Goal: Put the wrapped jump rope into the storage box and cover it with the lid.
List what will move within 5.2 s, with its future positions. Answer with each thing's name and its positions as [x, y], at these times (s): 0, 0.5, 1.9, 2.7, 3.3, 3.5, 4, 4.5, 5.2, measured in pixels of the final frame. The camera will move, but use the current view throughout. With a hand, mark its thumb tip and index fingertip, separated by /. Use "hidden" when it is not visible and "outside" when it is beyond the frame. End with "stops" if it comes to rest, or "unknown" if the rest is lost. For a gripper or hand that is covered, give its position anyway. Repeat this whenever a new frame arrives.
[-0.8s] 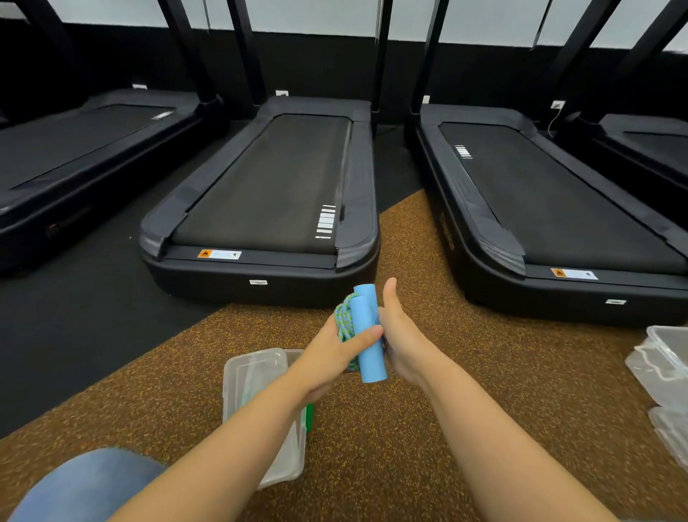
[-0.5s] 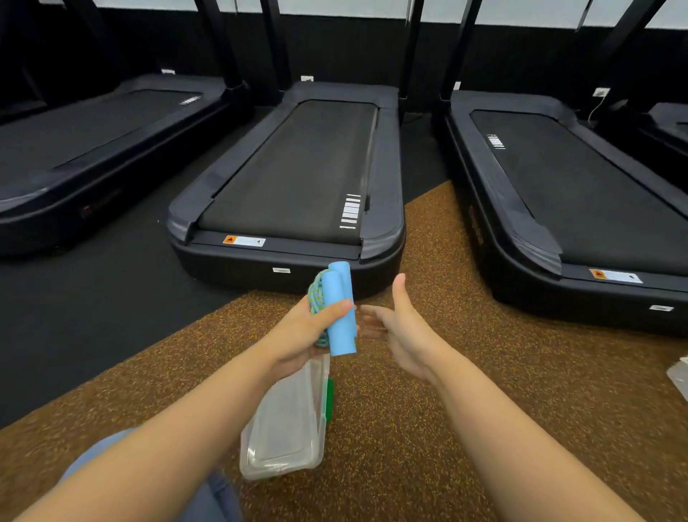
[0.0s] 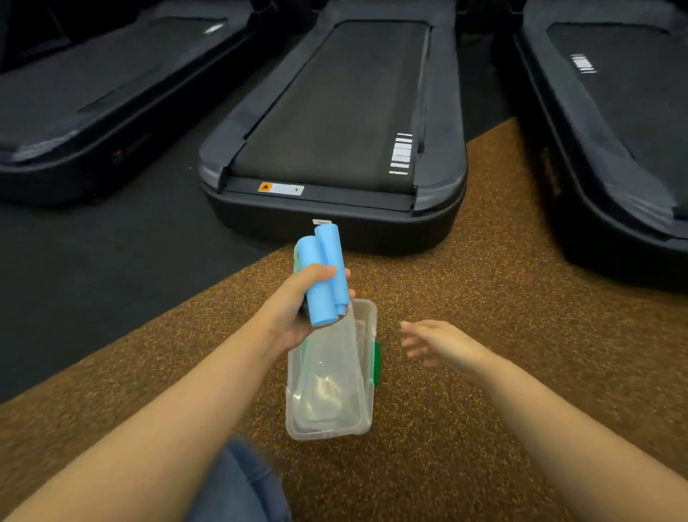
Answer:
wrapped jump rope with blue handles: [321, 274] [318, 272] [342, 345] [350, 359] stops
clear plastic lid: [326, 367] [327, 362] [413, 339] [425, 363] [417, 365] [414, 368] [405, 365] [385, 355] [341, 357]
left hand: [340, 272]/[342, 266] [339, 271]/[339, 265] [355, 349]/[348, 343] [363, 366]/[337, 355] [357, 353]/[330, 344] [350, 351]/[324, 335] [355, 352]/[343, 333] [332, 319]/[330, 294] [320, 351]/[301, 326]
right hand: [400, 325]/[399, 335] [357, 373]/[365, 372] [449, 355]/[450, 372] [463, 383]/[462, 398] [454, 388]/[453, 406] [451, 390]/[450, 407] [443, 387]/[441, 402] [422, 376]/[420, 391] [379, 373]/[380, 381]

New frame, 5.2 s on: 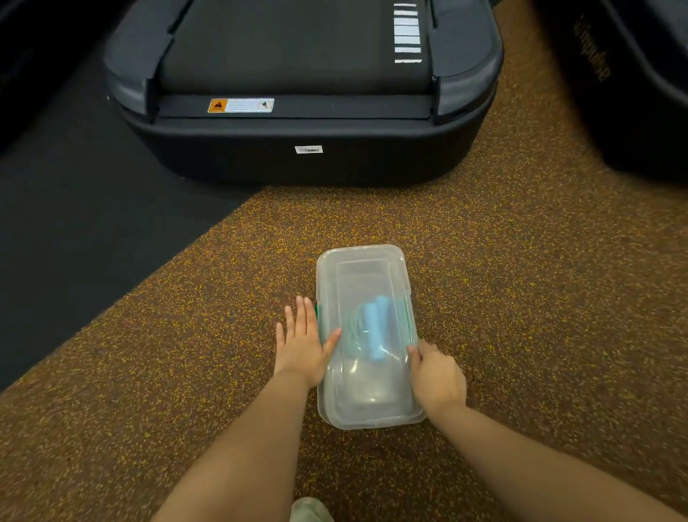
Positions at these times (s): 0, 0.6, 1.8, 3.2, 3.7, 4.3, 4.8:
wrapped jump rope with blue handles: [369, 328] [369, 328] [369, 328] [369, 328] [369, 328] [391, 314] [487, 267]
clear storage box with green latches: [367, 339] [367, 339] [367, 339] [367, 339] [367, 339] [385, 321] [483, 274]
clear plastic lid: [368, 334] [364, 333] [363, 334] [364, 333] [364, 332] [385, 317] [485, 269]
left hand: [337, 327]/[305, 298] [326, 322]/[301, 292] [322, 327]/[303, 301] [324, 327]/[317, 332] [320, 344]/[301, 323] [340, 320]/[321, 297] [447, 264]/[424, 244]
right hand: [417, 343]/[417, 350] [401, 345]/[427, 318] [401, 349]/[411, 318] [396, 321]/[403, 304] [394, 330]/[414, 305] [423, 313]/[439, 292] [527, 261]/[537, 242]

